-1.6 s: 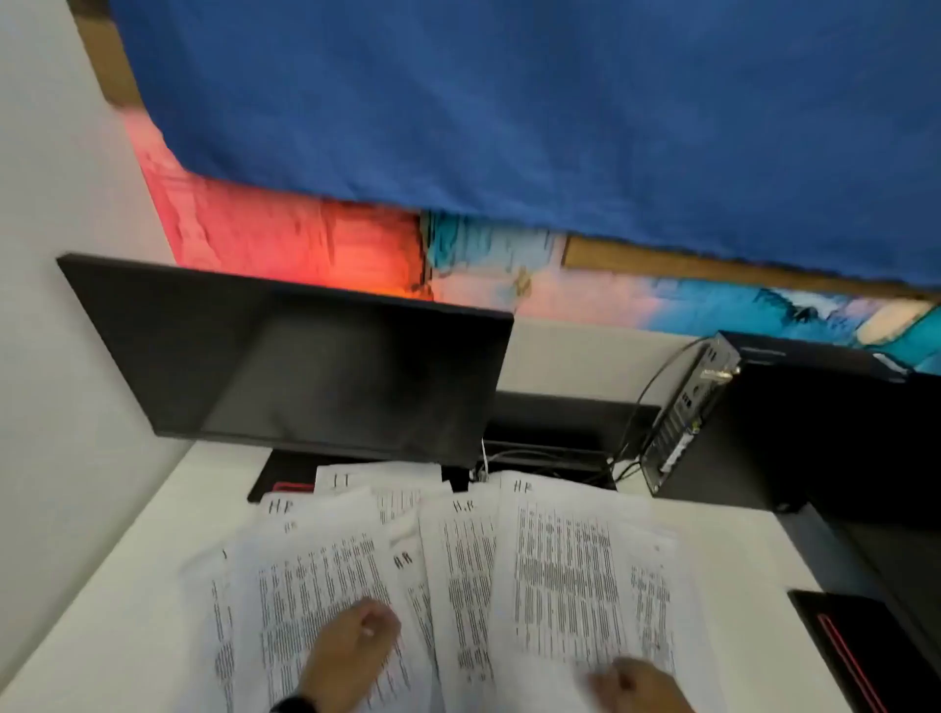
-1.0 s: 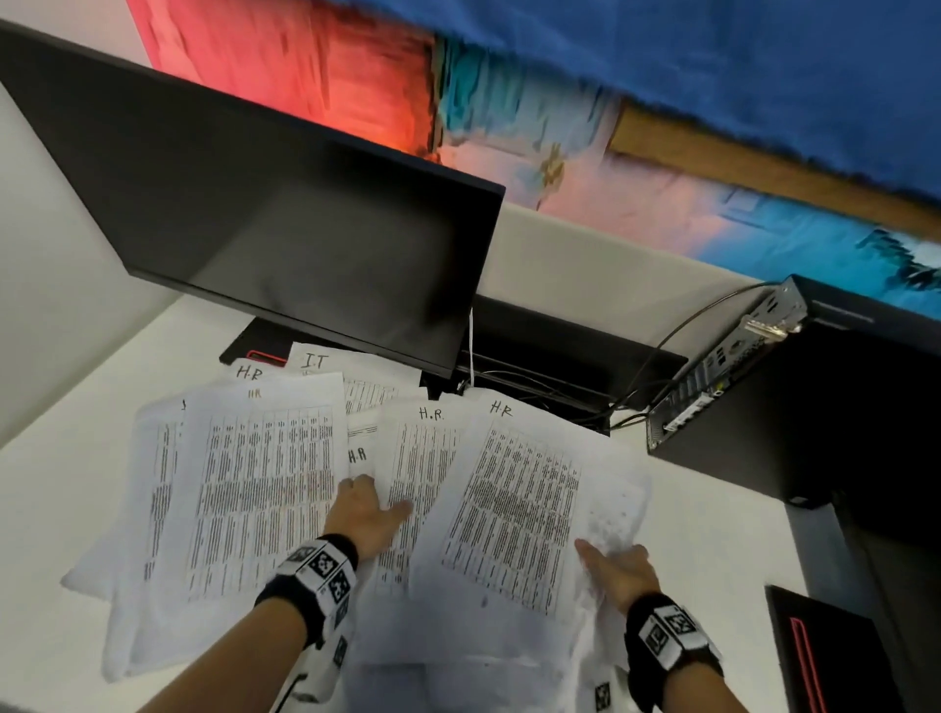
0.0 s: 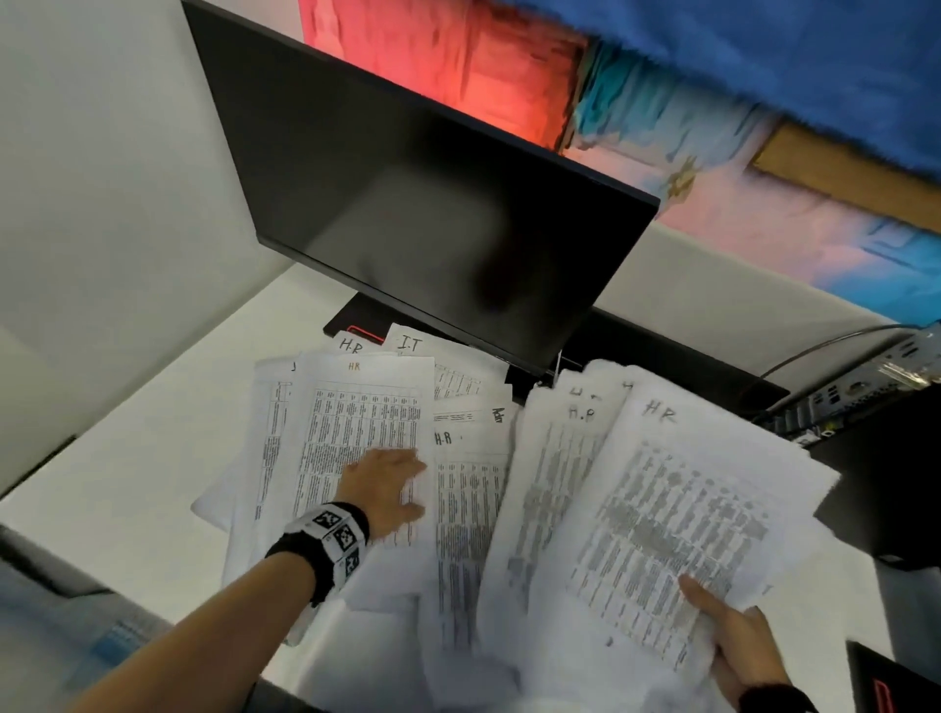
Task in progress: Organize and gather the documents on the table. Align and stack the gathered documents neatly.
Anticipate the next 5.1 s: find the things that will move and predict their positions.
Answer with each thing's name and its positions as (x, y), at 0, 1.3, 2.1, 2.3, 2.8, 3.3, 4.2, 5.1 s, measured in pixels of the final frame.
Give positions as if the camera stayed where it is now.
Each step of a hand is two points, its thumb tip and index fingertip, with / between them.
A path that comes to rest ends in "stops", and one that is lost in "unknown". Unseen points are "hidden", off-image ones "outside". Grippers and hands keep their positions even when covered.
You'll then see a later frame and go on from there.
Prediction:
stack of printed documents: (662, 537) (711, 536) (588, 454) (584, 450) (622, 408) (418, 492) (352, 485) (348, 494)
printed sheet labeled Admin: (485, 419) (485, 419) (485, 419) (485, 419) (485, 419) (485, 419) (485, 419) (594, 464)
left hand: (427, 506)/(426, 456) (503, 525)/(474, 458) (571, 433)/(540, 358) (541, 421)/(521, 379) (349, 438)/(305, 418) (366, 441)/(357, 447) (323, 445)/(308, 418) (302, 450)/(306, 423)
right hand: (679, 583)/(680, 569) (719, 586)/(714, 576) (619, 480)/(637, 436) (610, 479)/(626, 443) (663, 439)/(683, 413) (463, 489)/(464, 475) (393, 460)/(425, 450) (743, 467)/(723, 452)

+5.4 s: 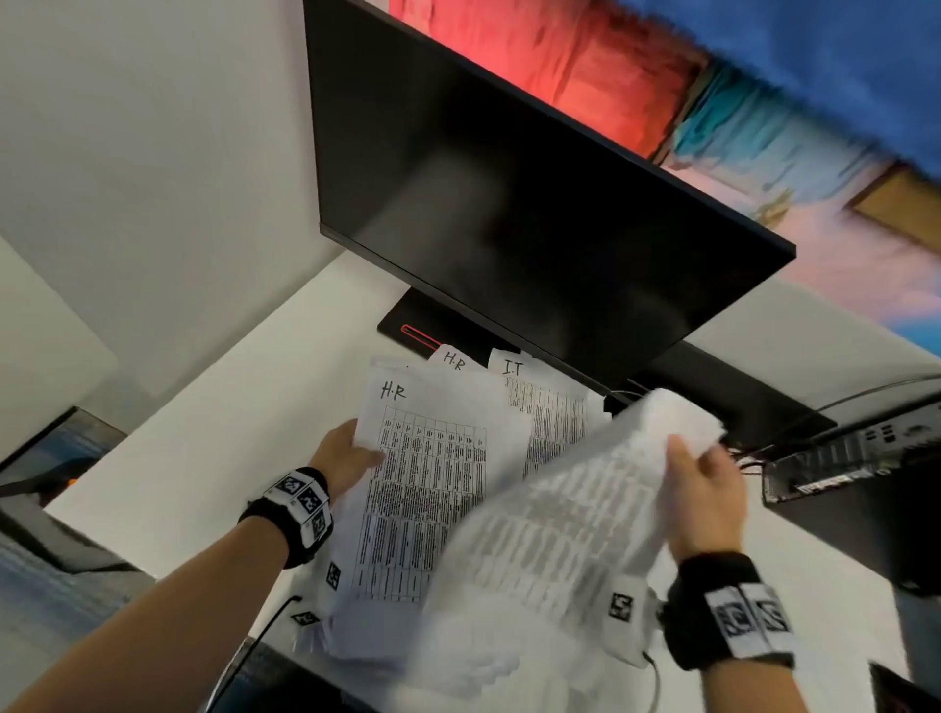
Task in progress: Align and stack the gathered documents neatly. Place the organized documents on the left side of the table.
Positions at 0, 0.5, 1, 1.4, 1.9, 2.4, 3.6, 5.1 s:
stack of printed documents: (419, 500) (432, 539) (454, 534) (508, 562) (561, 576) (712, 478) (622, 392) (538, 426)
printed sheet labeled Admin: (559, 544) (440, 531) (461, 532) (518, 564) hidden hidden hidden hidden
printed sheets labeled IT: (556, 419) (564, 480) (658, 501) (821, 520) (596, 583) (805, 594) (633, 448) (545, 437)
left hand: (386, 456)/(379, 431) (396, 480)/(389, 452) (412, 480)/(407, 446) (466, 510)/(461, 481) (547, 544)/(525, 501) (651, 499)/(639, 451) (469, 344)/(467, 332) (482, 339)/(450, 310)
right hand: (680, 441)/(673, 435) (588, 510)/(637, 522) (709, 534)/(715, 549) (823, 566)/(806, 562) (597, 601)/(620, 575) (709, 524)/(701, 497) (715, 457)/(700, 436) (636, 477)/(665, 442)

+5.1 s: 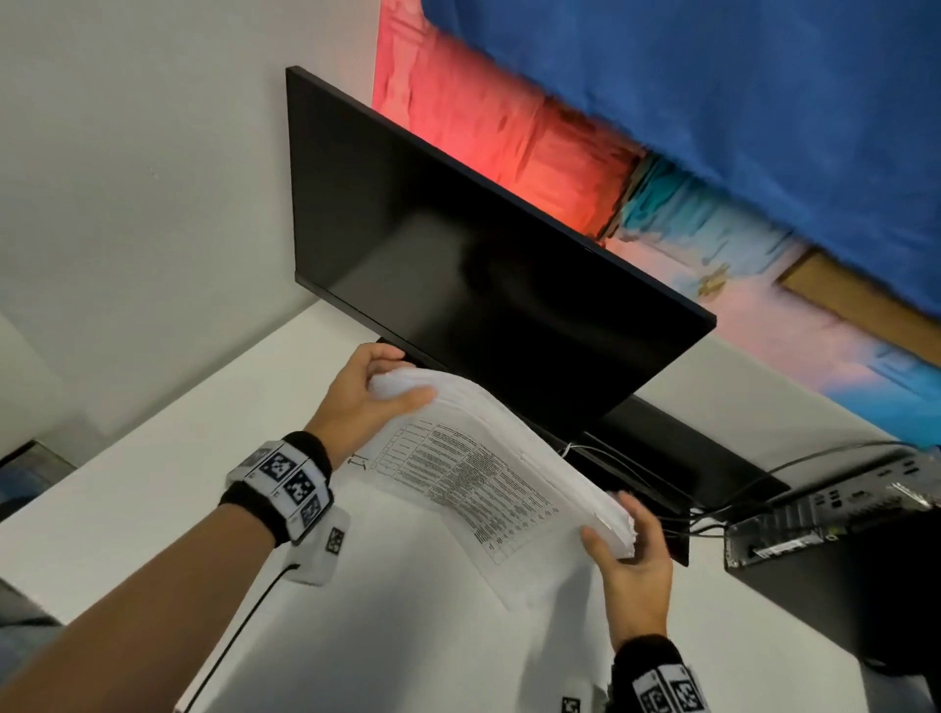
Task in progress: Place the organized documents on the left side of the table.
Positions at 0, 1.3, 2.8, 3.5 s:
stack of printed documents: (485, 478) (474, 463) (432, 423) (245, 467)
printed sheets labeled IT: (470, 488) (460, 474) (429, 424) (245, 467)
left hand: (430, 390)/(404, 360) (390, 365)/(376, 358) (386, 316)/(317, 274) (205, 442)/(179, 438)
right hand: (583, 534)/(612, 499) (575, 528)/(597, 484) (520, 439)/(507, 438) (349, 498)/(339, 511)

